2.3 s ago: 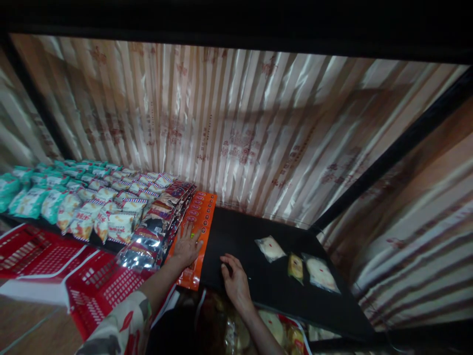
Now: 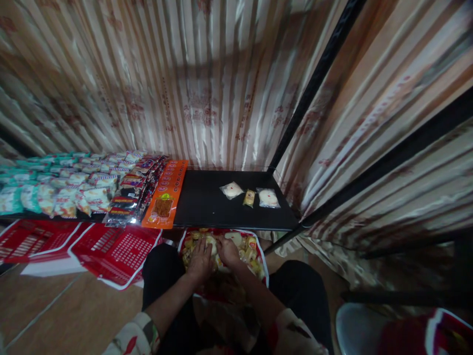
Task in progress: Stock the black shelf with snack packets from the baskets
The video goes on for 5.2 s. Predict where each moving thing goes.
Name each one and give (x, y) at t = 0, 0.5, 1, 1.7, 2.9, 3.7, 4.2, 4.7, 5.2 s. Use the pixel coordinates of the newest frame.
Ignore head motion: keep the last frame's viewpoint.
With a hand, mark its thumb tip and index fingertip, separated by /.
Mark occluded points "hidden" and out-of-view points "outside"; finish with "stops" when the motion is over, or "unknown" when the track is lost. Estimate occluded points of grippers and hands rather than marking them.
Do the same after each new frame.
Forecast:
round white cake packet with red label: (211, 244) (212, 246) (220, 250) (215, 248) (197, 223) (196, 193) (197, 174) (195, 166) (193, 163)
left hand: (210, 259)/(211, 246) (207, 258)/(210, 242) (213, 261)/(212, 244) (213, 252)/(217, 246) (200, 228)/(199, 227) (197, 196)/(197, 193) (195, 181)/(198, 176) (196, 178)/(198, 171) (195, 175)/(196, 169)
right hand: (219, 245)/(215, 238) (218, 246)/(217, 244) (230, 248)/(230, 238) (228, 236)/(225, 246) (204, 229)/(205, 237) (203, 196)/(206, 200) (205, 179)/(205, 180) (202, 170)/(202, 172) (201, 167)/(201, 170)

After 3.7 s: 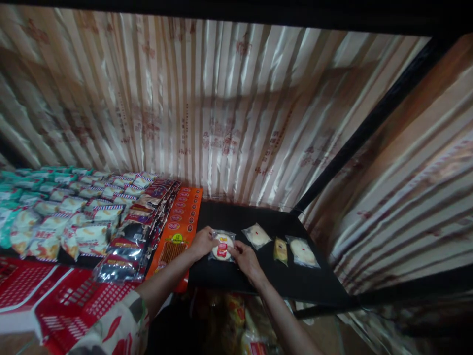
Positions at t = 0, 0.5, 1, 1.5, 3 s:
round white cake packet with red label: (222, 247) (217, 213) (212, 201) (209, 196) (209, 201)
left hand: (216, 242)/(215, 238) (212, 220)/(214, 213) (211, 214)/(213, 205) (210, 210)/(210, 202) (234, 256)/(235, 248)
right hand: (227, 247)/(229, 251) (222, 216)/(221, 217) (217, 204)/(216, 205) (215, 200)/(215, 202) (235, 246)/(228, 242)

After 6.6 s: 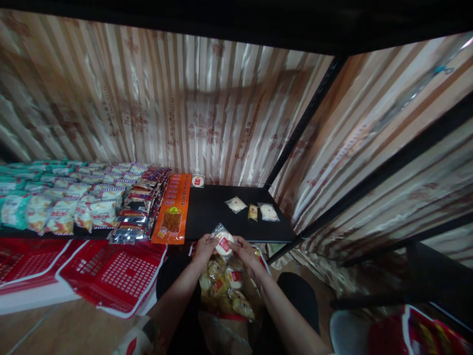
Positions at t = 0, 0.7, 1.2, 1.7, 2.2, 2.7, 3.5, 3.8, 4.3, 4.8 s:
round white cake packet with red label: (223, 242) (212, 220) (206, 210) (206, 202) (203, 193) (201, 188) (199, 182) stops
left hand: (220, 238)/(217, 239) (208, 224)/(209, 220) (200, 213)/(202, 211) (198, 203)/(200, 201) (199, 198)/(200, 194) (201, 194)/(198, 188) (200, 191)/(198, 187) (199, 190)/(200, 187) (199, 191)/(199, 187) (209, 204)/(212, 201)
right hand: (227, 243)/(231, 241) (218, 219)/(218, 222) (213, 213)/(212, 215) (211, 206)/(210, 207) (209, 199)/(208, 200) (207, 193)/(205, 193) (205, 187)/(204, 187) (204, 187)/(204, 187) (205, 189)/(207, 187) (211, 204)/(207, 203)

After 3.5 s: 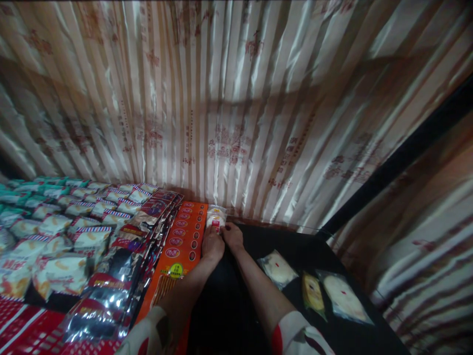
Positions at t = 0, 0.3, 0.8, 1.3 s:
left hand: (216, 235)/(215, 227) (216, 233)/(216, 227) (216, 236)/(216, 228) (232, 269)/(235, 261)
right hand: (224, 227)/(222, 227) (223, 227)/(222, 226) (223, 231)/(226, 226) (233, 264)/(227, 260)

